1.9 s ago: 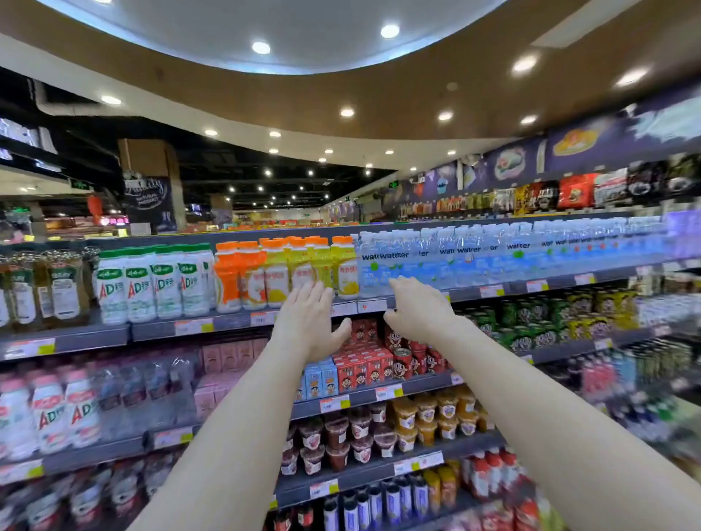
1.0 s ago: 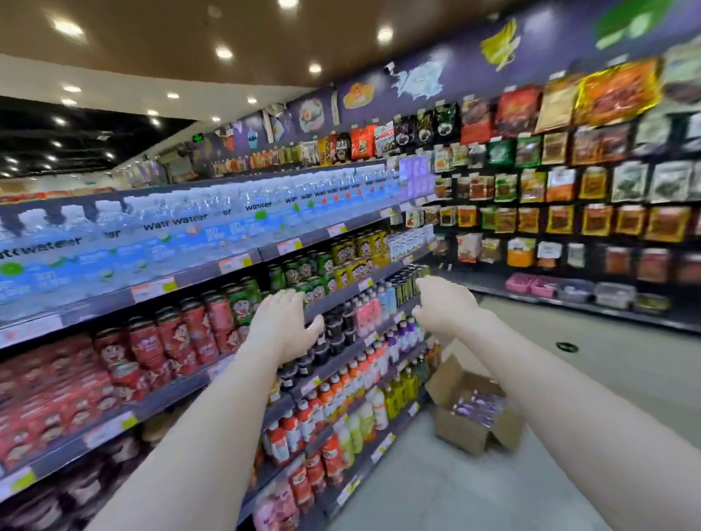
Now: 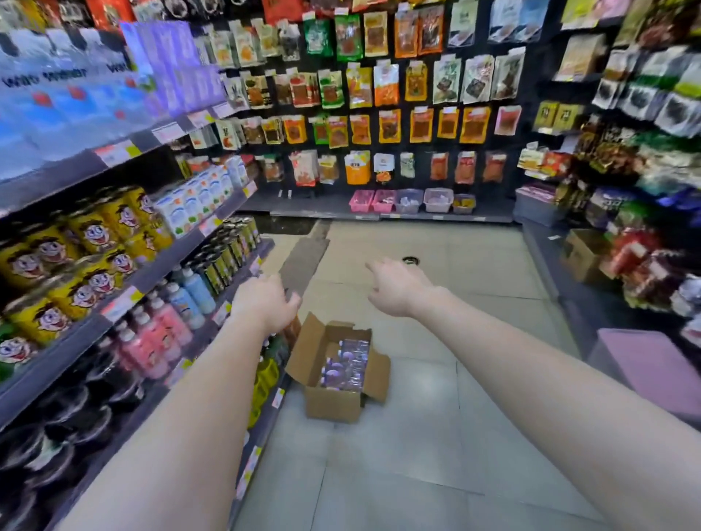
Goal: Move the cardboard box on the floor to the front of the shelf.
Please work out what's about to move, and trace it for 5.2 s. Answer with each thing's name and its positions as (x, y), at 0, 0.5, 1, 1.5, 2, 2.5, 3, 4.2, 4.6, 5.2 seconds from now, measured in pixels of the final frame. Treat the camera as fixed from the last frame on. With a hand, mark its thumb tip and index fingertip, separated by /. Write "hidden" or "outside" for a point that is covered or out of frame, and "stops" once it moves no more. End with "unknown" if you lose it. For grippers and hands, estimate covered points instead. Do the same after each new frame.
open cardboard box: (340, 369) (340, 369) (340, 369) (340, 369) (340, 369) (343, 363) (344, 364) (340, 380) (337, 452) outside
left hand: (298, 288)/(276, 288) (331, 247)/(314, 251) (306, 267)/(293, 267) (297, 298)/(286, 302) (318, 340)/(309, 346) (326, 382)/(309, 382) (323, 389)/(306, 388) (317, 424)/(290, 426) (312, 530)/outside outside
right hand: (373, 286)/(370, 265) (375, 231)/(368, 218) (339, 243)/(331, 235) (320, 277)/(318, 277) (335, 309)/(333, 307) (342, 333)/(329, 321) (342, 330)/(329, 322) (333, 335)/(314, 325) (325, 385)/(299, 375) (270, 505)/(228, 495)

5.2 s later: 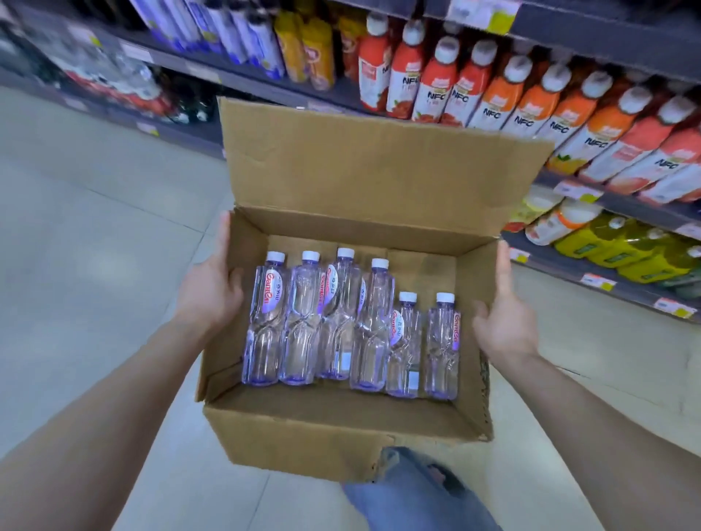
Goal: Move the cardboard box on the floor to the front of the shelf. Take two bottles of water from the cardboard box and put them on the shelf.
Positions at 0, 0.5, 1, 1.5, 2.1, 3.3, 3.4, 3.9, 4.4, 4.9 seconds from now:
open cardboard box: (353, 320) (201, 249) (65, 205) (28, 160) (72, 164) (112, 166) stops
small Ganten water bottle: (442, 347) (442, 347) (442, 347) (442, 347) (442, 347) (442, 347) (442, 347) (442, 347) (179, 219) (167, 215)
small Ganten water bottle: (405, 346) (405, 346) (405, 346) (405, 346) (405, 346) (405, 346) (405, 346) (405, 346) (172, 216) (163, 209)
left hand: (236, 270)/(218, 211) (108, 207)/(90, 150) outside outside (30, 131)/(28, 100) (116, 161)/(113, 145) (132, 173)/(137, 163) (180, 209)/(187, 191) (177, 214)/(180, 204) (164, 214)/(167, 197)
right hand: (482, 305)/(507, 240) (317, 244)/(332, 184) (166, 201)/(172, 145) (108, 165)/(117, 118) (132, 174)/(142, 139) (187, 184)/(198, 171) (184, 183)/(190, 176) (183, 211)/(199, 202) (173, 213)/(193, 206) (159, 216)/(177, 206)

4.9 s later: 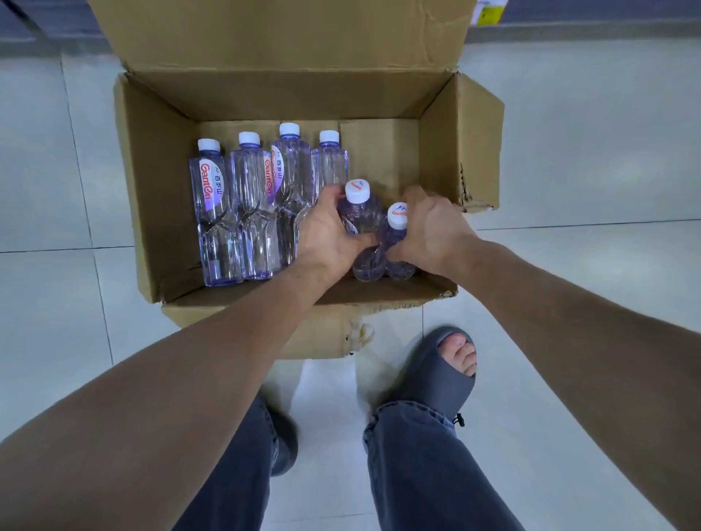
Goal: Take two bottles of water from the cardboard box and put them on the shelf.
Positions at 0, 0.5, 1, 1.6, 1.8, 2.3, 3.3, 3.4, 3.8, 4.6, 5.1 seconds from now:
small Ganten water bottle: (400, 243) (342, 107) hidden hidden hidden hidden hidden hidden hidden hidden hidden
small Ganten water bottle: (363, 231) (227, 157) hidden hidden hidden hidden hidden hidden hidden hidden hidden
left hand: (382, 243)/(349, 198) (313, 155)/(254, 128) unknown
right hand: (389, 254)/(404, 210) (319, 148)/(344, 120) unknown

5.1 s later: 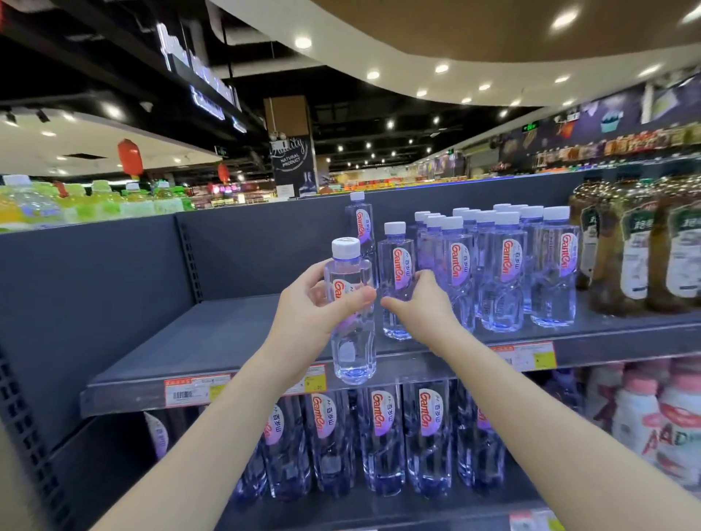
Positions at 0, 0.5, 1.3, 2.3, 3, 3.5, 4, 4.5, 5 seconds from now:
small Ganten water bottle: (396, 281) (396, 275) (394, 270) hidden (390, 266) (390, 266) (390, 266) (390, 266) hidden
small Ganten water bottle: (350, 312) (351, 312) (359, 308) (398, 276) (405, 284) (403, 281) (403, 280) (408, 280) (409, 285)
left hand: (368, 290)/(363, 263) (366, 291)/(363, 265) (376, 284)/(372, 259) (416, 255)/(397, 245) (406, 301)/(394, 279) (397, 294)/(388, 272) (397, 294)/(387, 275) (403, 295)/(385, 280) (388, 312)/(370, 285)
right hand: (384, 296)/(407, 280) (388, 297)/(406, 286) (385, 292)/(406, 279) (401, 307)/(410, 283) (402, 303)/(423, 298) (401, 299)/(417, 296) (399, 301)/(415, 300) (406, 306)/(422, 313) (434, 310)/(431, 299)

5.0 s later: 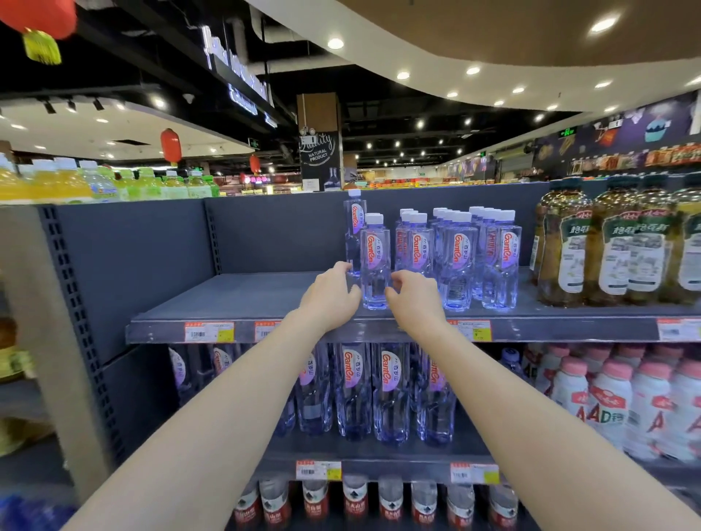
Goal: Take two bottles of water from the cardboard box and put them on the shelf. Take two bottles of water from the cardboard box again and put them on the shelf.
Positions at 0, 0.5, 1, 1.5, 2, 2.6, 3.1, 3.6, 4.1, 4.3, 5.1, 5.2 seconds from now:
left hand: (356, 285)/(346, 265) (363, 345)/(362, 297) outside outside outside outside outside outside outside outside outside outside
right hand: (392, 286)/(393, 278) (485, 360)/(479, 337) outside unknown

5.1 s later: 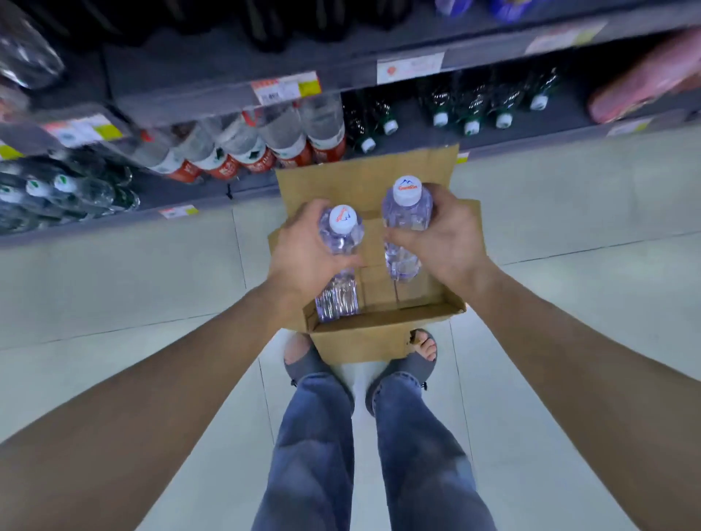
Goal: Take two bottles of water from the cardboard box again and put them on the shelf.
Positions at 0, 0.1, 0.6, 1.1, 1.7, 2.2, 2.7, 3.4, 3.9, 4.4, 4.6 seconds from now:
tall Ganten water bottle: (404, 228) (408, 202) hidden hidden hidden hidden hidden hidden hidden hidden hidden
tall Ganten water bottle: (341, 243) (328, 229) hidden hidden hidden hidden hidden hidden hidden hidden hidden
left hand: (362, 262)/(336, 216) (350, 254)/(319, 200) unknown
right hand: (388, 234)/(409, 200) (384, 210)/(409, 167) unknown

